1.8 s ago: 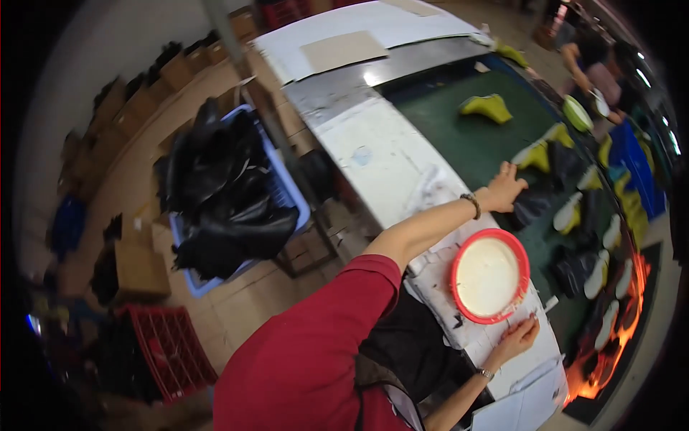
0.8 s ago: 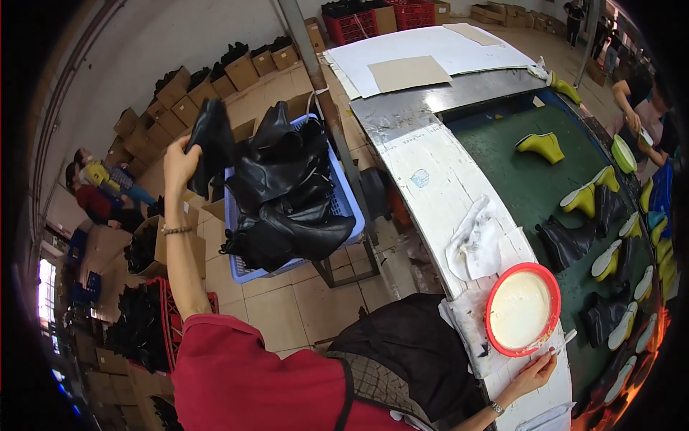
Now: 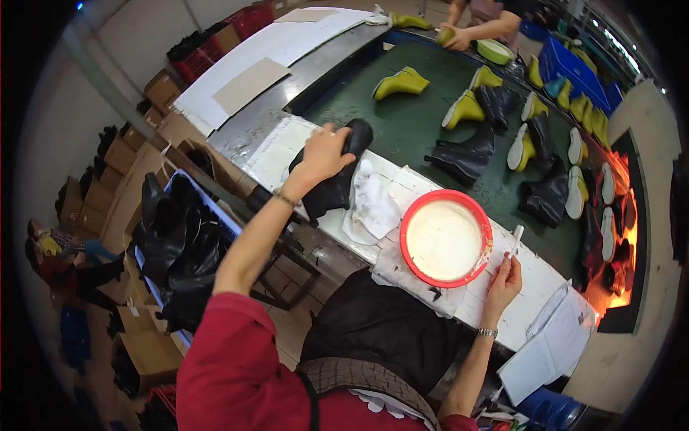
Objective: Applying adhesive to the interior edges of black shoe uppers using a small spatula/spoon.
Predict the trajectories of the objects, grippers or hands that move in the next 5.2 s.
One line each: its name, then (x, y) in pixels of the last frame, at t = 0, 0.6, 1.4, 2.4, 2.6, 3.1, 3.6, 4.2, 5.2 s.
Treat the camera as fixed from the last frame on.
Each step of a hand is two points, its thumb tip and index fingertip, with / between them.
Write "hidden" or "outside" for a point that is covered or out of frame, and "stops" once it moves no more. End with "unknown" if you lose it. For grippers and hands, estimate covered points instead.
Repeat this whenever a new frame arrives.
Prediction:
white glue toothbrush: (515, 244) (513, 238) (414, 246) (471, 257) (476, 253) (443, 255) (506, 243) (485, 265) (476, 267)
black boot upper: (332, 172) (292, 166) (363, 308) (369, 270) (377, 273) (376, 249) (345, 174) (339, 167) (407, 192)
left hand: (352, 158)/(348, 133) (313, 171)/(316, 146) (361, 281)/(391, 280) (375, 260)/(376, 247) (381, 262)/(385, 249) (380, 235)/(382, 222) (354, 158)/(344, 141) (309, 202)/(326, 160) (358, 227)/(385, 187)
right hand: (508, 260)/(505, 255) (506, 256)/(503, 251) (400, 262)/(404, 258) (479, 270)/(485, 266) (489, 270)/(493, 265) (459, 267)/(464, 256) (501, 259)/(497, 259) (486, 269)/(487, 272) (484, 282)/(487, 281)

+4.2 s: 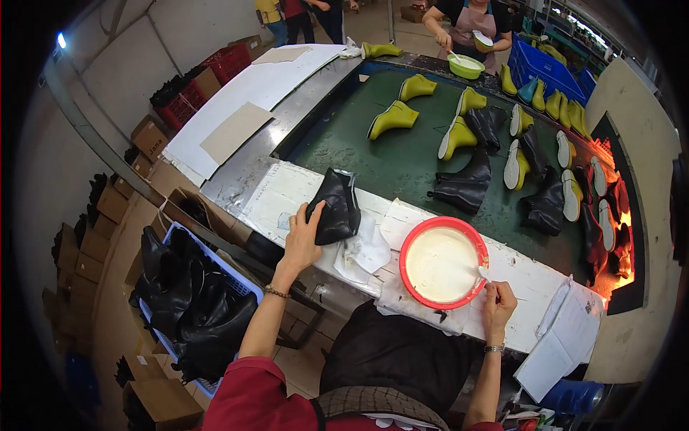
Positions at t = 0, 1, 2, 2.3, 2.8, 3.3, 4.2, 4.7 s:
white glue toothbrush: (488, 280) (479, 284) (487, 239) (461, 273) (453, 286) (450, 285) (481, 270) (468, 303)
black boot upper: (335, 208) (406, 227) (425, 250) (420, 231) (426, 223) (423, 213) (378, 259) (365, 272)
left hand: (310, 245)/(322, 202) (362, 265)/(384, 226) (384, 284)/(398, 245) (385, 267)/(390, 227) (395, 260)/(387, 219) (400, 249)/(379, 210) (330, 270)/(332, 264) (327, 263)/(333, 244)
right hand: (489, 284)/(490, 286) (488, 297)/(492, 295) (496, 257)/(499, 249) (473, 284)/(478, 274) (465, 297)/(470, 285) (463, 297)/(468, 285) (488, 287)/(493, 280) (483, 309)/(489, 296)

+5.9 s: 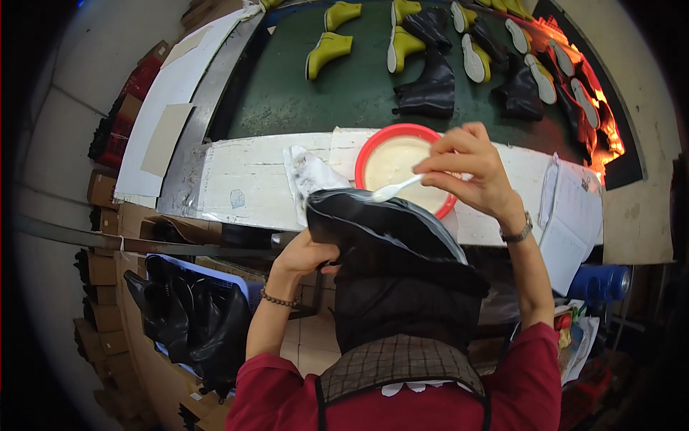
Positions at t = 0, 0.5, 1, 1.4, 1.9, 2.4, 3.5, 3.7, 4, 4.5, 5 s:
white glue toothbrush: (401, 186) (486, 139) (483, 143) (486, 136) (483, 138) (473, 138) (472, 141) (468, 143) (477, 146) (452, 179) (437, 193)
black boot upper: (382, 235) (313, 100) (344, 36) (373, 36) stops
black boot upper: hidden hidden hidden (134, 307) (147, 304) (150, 303) (219, 159) (267, 159) (275, 154) (328, 200) (372, 245)
left hand: (337, 255)/(350, 239) (312, 149)/(332, 129) (348, 57)/(341, 55) (273, 178)/(273, 152) (129, 313)/(124, 306) (155, 319)/(138, 281) (206, 147)/(205, 144) (282, 158)/(260, 142) (288, 164)/(262, 130) (318, 199)/(312, 190) (371, 238)/(375, 218)
right hand: (426, 183)/(423, 171) (486, 158)/(481, 156) (486, 161)/(483, 157) (488, 153)/(484, 149) (485, 157)/(482, 152) (481, 158)/(478, 153) (476, 160)/(475, 157) (473, 162)/(471, 160) (481, 165)/(477, 163) (469, 185)/(470, 178) (459, 188)/(459, 176)

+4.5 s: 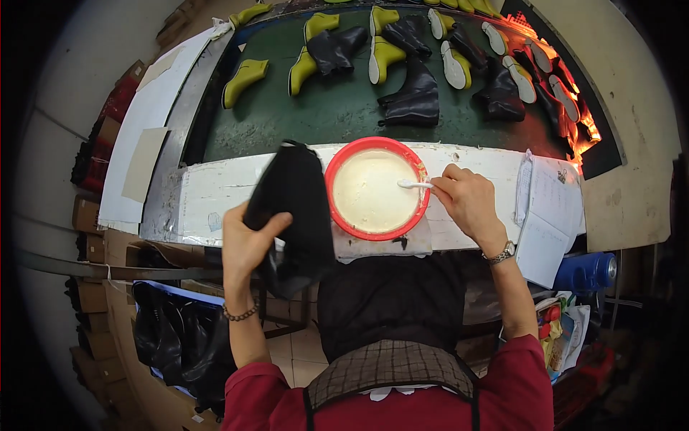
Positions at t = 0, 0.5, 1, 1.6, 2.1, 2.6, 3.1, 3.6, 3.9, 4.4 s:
white glue toothbrush: (420, 185) (401, 202) (386, 211) (396, 167) (414, 192) (415, 180) (416, 153) (405, 190) (389, 215) (371, 243)
black boot upper: (293, 218) (335, 258) (311, 237) (287, 212) (285, 192) (287, 176) (354, 227) (346, 182) (323, 155) (310, 150)
left hand: (287, 217)/(281, 208) (339, 251)/(342, 231) (309, 223)/(307, 214) (285, 206)/(280, 197) (291, 246)/(266, 184) (270, 237)/(263, 190) (322, 271)/(315, 242) (335, 245)/(305, 208) (331, 218)/(287, 190) (316, 196)/(285, 174)
right hand: (437, 190)/(437, 182) (422, 195)/(422, 183) (405, 210)/(406, 198) (416, 172)/(417, 165) (429, 196)/(432, 188) (432, 190)/(433, 183) (432, 166)/(434, 155) (425, 198)/(424, 188) (412, 218)/(413, 202) (396, 247)/(397, 235)

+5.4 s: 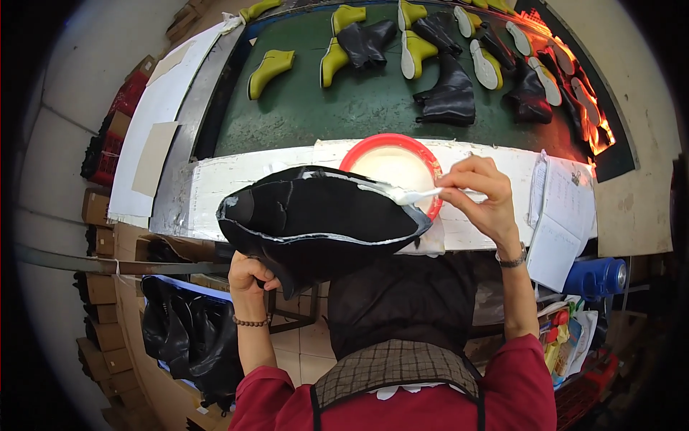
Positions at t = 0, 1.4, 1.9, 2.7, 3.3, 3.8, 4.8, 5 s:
white glue toothbrush: (424, 194) (424, 177) (450, 186) (497, 170) (450, 191) (446, 190) (446, 185) (448, 183)
black boot upper: (318, 221) (340, 221) (355, 96) (383, 108) stops
left hand: (262, 279)/(277, 235) (288, 274)/(303, 231) (328, 114)/(332, 97) (281, 208)/(287, 204) (276, 216)/(281, 214) (273, 215)/(279, 213) (267, 242)/(274, 244) (306, 278)/(306, 276)
right hand: (440, 195)/(440, 184) (434, 180)/(432, 174) (460, 173)/(457, 185) (498, 157)/(492, 168) (470, 176)/(462, 188) (463, 177)/(456, 189) (466, 172)/(458, 186) (466, 170)/(458, 184)

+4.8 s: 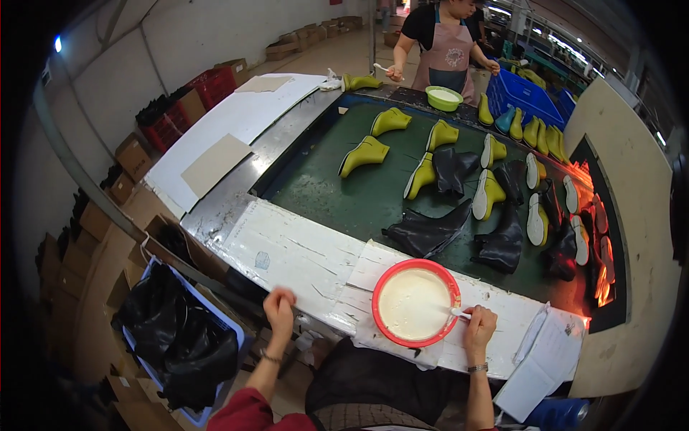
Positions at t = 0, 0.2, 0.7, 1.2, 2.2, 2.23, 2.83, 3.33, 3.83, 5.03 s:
white glue toothbrush: (458, 312) (460, 312) (460, 309) (467, 310) (473, 296) (474, 297) (482, 306) (451, 313) (437, 323) (447, 311)
black boot upper: (151, 323) (151, 323) (151, 323) (151, 323) (151, 323) (151, 323) (154, 316) (295, 326) (369, 353) (317, 260)
stained white cloth: hidden (312, 336) (303, 324) (317, 336) (340, 271) stops
left hand: (288, 299)/(293, 304) (300, 341)/(300, 339) (305, 321)/(316, 327) (302, 329)/(300, 332) (250, 291)/(244, 270) (221, 293)/(215, 274) (150, 314)/(137, 295) (294, 324)/(275, 307) (376, 339)/(377, 326) (304, 302)/(300, 246)
right hand: (478, 307)/(467, 316) (478, 305)/(468, 314) (479, 305)/(469, 314) (479, 303)/(470, 311) (489, 295)/(476, 293) (490, 296)/(478, 294) (492, 311)/(482, 303) (462, 321)/(464, 316) (452, 325)/(456, 314) (459, 320)/(465, 317)

